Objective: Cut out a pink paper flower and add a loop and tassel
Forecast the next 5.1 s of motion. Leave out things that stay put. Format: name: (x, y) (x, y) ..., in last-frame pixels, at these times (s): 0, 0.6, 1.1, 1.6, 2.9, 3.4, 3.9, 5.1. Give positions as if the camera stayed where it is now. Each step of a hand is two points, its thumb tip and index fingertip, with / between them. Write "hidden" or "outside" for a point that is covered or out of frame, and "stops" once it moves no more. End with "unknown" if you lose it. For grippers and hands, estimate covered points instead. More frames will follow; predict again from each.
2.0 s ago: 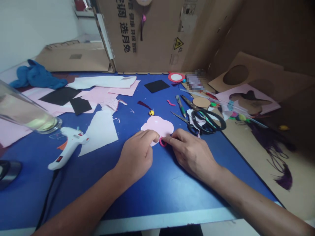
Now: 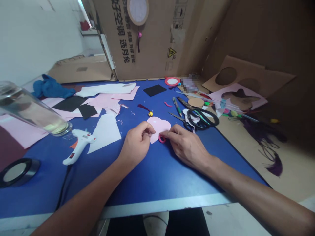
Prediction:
left hand: (146, 136)/(154, 133) (147, 130)/(148, 126) (144, 120)/(138, 122) (138, 118)/(136, 119) (141, 122)/(138, 118) (133, 118)/(131, 113) (121, 111)/(126, 104) (132, 100)/(127, 108)
right hand: (172, 137)/(161, 135) (170, 139)/(161, 138) (170, 139)/(161, 138) (170, 138)/(160, 136) (175, 134)/(171, 132) (174, 113)/(173, 107) (163, 103)/(165, 100) (173, 98)/(174, 93)

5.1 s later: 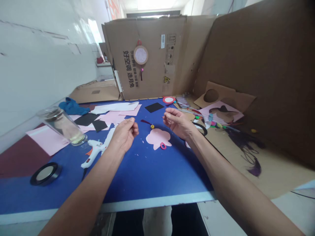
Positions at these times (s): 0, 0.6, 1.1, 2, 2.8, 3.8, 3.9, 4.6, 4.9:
pink paper flower with loop: (158, 138) (158, 138) (162, 139) (152, 143) stops
left hand: (137, 116)/(134, 122) (152, 120)/(148, 124) (160, 137)/(161, 132) (150, 122)/(148, 123) (140, 120)/(138, 118) (152, 132)/(152, 130) stops
right hand: (166, 114)/(168, 111) (166, 108)/(167, 119) (171, 108)/(174, 115) (168, 109)/(174, 115) (154, 127)/(154, 126) (155, 146)/(160, 146) (157, 147)/(160, 147) (153, 148)/(159, 150) (153, 144)/(159, 148)

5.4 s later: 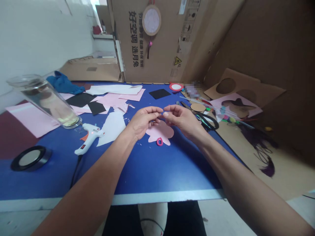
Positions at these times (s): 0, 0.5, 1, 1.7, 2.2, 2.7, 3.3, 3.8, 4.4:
pink paper flower with loop: (160, 132) (160, 132) (160, 132) (160, 132) (160, 132) (164, 133) (164, 133) (164, 132) (165, 138)
left hand: (161, 114)/(162, 112) (161, 115)/(161, 112) (150, 116)/(151, 114) (150, 118)/(151, 117) (155, 119)/(157, 119) (163, 143)/(173, 131) (162, 148)/(173, 130) (162, 148)/(174, 132) (158, 131)/(163, 120)
right hand: (162, 114)/(165, 112) (167, 108)/(171, 116) (173, 118)/(170, 113) (169, 121)/(171, 118) (172, 119)/(173, 117) (173, 118)/(175, 116) (171, 119)/(174, 117) (171, 118)/(173, 116) (173, 117)/(173, 115)

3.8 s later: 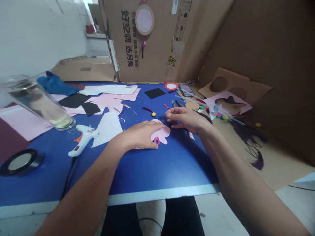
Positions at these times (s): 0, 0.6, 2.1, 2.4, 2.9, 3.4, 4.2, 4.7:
pink paper flower with loop: (159, 131) (161, 137) (153, 123) (153, 118) (154, 111) (156, 120) stops
left hand: (157, 147)/(169, 130) (154, 130)/(158, 119) (146, 117)/(145, 109) (146, 115)/(146, 111) (151, 106)/(146, 92) (156, 111)/(154, 97) stops
right hand: (166, 117)/(168, 115) (168, 116)/(168, 114) (172, 115)/(163, 104) (158, 118)/(155, 116) (157, 112)/(157, 111) stops

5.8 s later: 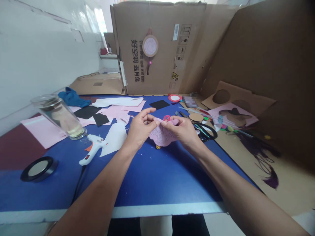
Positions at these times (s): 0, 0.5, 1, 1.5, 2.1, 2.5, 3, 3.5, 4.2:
pink paper flower with loop: (162, 132) (162, 133) (164, 132) (163, 129) (163, 128) (163, 129) (162, 129) (162, 133) (169, 122)
left hand: (160, 122)/(156, 110) (155, 116)/(154, 111) (161, 123)/(159, 113) (156, 121)/(154, 112) (159, 124)/(158, 114) (159, 125)/(158, 115) (158, 124)/(156, 113) (160, 127)/(159, 115) (153, 116)/(151, 117)
right hand: (160, 123)/(167, 127) (160, 123)/(167, 127) (161, 122)/(167, 125) (179, 108)/(169, 120) (168, 118)/(170, 120) (166, 119)/(169, 121) (164, 122)/(169, 124) (164, 124)/(167, 123) (172, 118)/(175, 119)

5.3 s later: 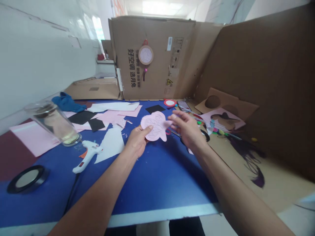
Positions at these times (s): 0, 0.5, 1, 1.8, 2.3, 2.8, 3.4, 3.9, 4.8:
pink paper flower with loop: (155, 126) (144, 118) (145, 120) (145, 121) (142, 118) (141, 117) (140, 120) (139, 125) (139, 127)
small black-handled scissors: (177, 136) (177, 136) (181, 135) (182, 135) (155, 133) (138, 137) (164, 119) (163, 124) (161, 129)
left hand: (155, 126)/(153, 124) (142, 119)/(140, 111) (144, 120)/(142, 114) (143, 121)/(142, 115) (141, 119)/(140, 113) (141, 119)/(137, 114) (139, 118)/(137, 116) (137, 119)/(137, 121) (136, 121)/(137, 122)
right hand: (171, 116)/(173, 113) (186, 121)/(183, 118) (189, 140)/(183, 132) (190, 142)/(188, 139) (165, 140)/(160, 131) (141, 145)/(141, 138) (168, 130)/(169, 126) unknown

